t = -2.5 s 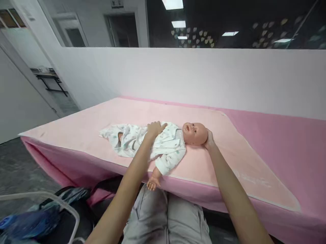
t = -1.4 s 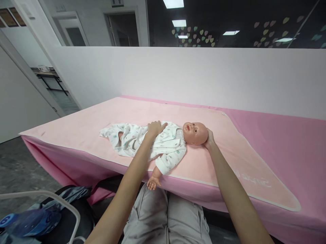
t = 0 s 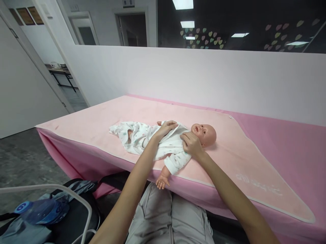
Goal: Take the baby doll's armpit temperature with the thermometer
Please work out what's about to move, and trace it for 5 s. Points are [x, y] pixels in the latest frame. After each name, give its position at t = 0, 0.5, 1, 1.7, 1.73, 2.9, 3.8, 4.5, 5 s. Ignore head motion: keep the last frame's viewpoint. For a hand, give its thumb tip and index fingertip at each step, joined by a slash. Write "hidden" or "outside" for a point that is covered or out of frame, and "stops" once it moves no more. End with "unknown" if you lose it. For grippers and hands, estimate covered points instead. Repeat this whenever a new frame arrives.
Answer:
glass thermometer with blue cap: hidden hidden [188, 122] [200, 158] [208, 163] stops
left hand: [179, 125]/[178, 127] [178, 125]/[178, 127] [180, 128]/[182, 122] [182, 133]/[183, 133] [182, 133]/[183, 132] [181, 133]/[182, 133] [181, 136]/[183, 134] stops
right hand: [185, 141]/[179, 139] [182, 130]/[178, 132] [203, 117]/[198, 114] [204, 154]/[202, 150] [199, 151]/[196, 147] [182, 135]/[178, 132] [184, 135]/[179, 132] [186, 135]/[181, 130] [183, 137]/[179, 132]

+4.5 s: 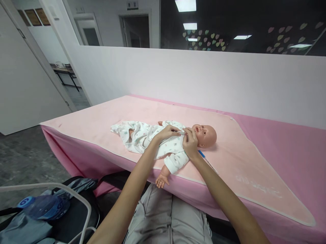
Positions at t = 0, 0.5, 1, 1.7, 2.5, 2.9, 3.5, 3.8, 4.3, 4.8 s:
left hand: [181, 135]/[183, 134] [181, 135]/[182, 134] [180, 132]/[182, 129] [170, 143]/[173, 138] [170, 139]/[172, 137] stops
right hand: [186, 134]/[182, 129] [183, 136]/[179, 132] [182, 135]/[178, 132] [173, 140]/[174, 140] [174, 138]/[173, 139] [173, 138]/[173, 139] [173, 139]/[173, 139] [173, 139]/[173, 139] [173, 138]/[173, 139] [176, 136]/[175, 137]

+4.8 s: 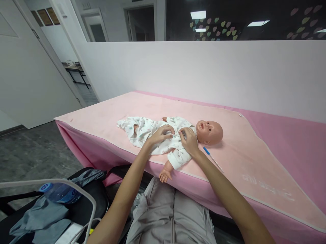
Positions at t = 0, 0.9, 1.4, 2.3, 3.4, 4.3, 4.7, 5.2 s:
glass thermometer with blue cap: [212, 159] [212, 159] [212, 159] [212, 159] [212, 159] [213, 159] [219, 155] [242, 138]
left hand: [174, 136]/[175, 135] [162, 136]/[165, 136] [162, 139]/[165, 136] [163, 136]/[166, 136] stops
right hand: [180, 132]/[179, 134] [164, 138]/[163, 136] [165, 135]/[166, 137] [165, 135]/[165, 136] [165, 135]/[165, 136] [218, 167]/[218, 166] [228, 153]/[226, 154] [223, 133]/[212, 138]

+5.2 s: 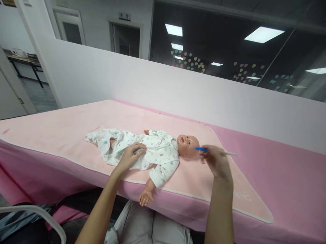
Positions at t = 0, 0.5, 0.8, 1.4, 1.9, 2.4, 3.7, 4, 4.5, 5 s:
glass thermometer with blue cap: [215, 152] [189, 157] [196, 164] [188, 172] [188, 169] stops
left hand: [145, 149]/[147, 149] [145, 149]/[147, 149] [146, 150]/[148, 149] [146, 149]/[148, 149] [156, 149]/[158, 136] [171, 137]/[170, 141] [170, 141]/[174, 138] [171, 139]/[174, 135] [172, 139]/[173, 136] [157, 147]/[158, 147]
right hand: [201, 147]/[192, 152] [194, 151]/[186, 161] [191, 160]/[190, 157] [195, 172]/[187, 165] [178, 147]/[172, 144] [170, 146]/[165, 143] [170, 143]/[169, 140] stops

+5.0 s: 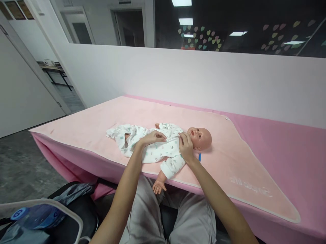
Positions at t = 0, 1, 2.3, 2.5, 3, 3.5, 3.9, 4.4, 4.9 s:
right hand: [181, 138]/[178, 134] [181, 138]/[177, 135] [180, 140]/[176, 138] stops

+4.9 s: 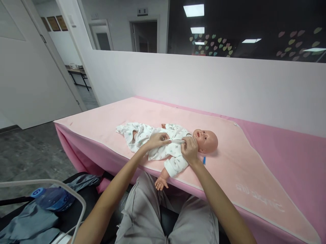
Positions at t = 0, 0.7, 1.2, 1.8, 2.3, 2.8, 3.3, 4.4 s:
left hand: [172, 141]/[169, 142] [161, 144]/[160, 144] [160, 145]/[160, 144] [163, 143]/[162, 142] [160, 142]/[160, 142] [159, 141]/[158, 143] [176, 132]/[183, 131] [175, 123]/[174, 131]
right hand: [186, 143]/[182, 141] [187, 142]/[183, 139] [186, 142]/[182, 140] [186, 142]/[182, 139] [186, 141]/[182, 139] [186, 142]/[182, 139] [199, 148]/[197, 144] [183, 129]/[180, 130]

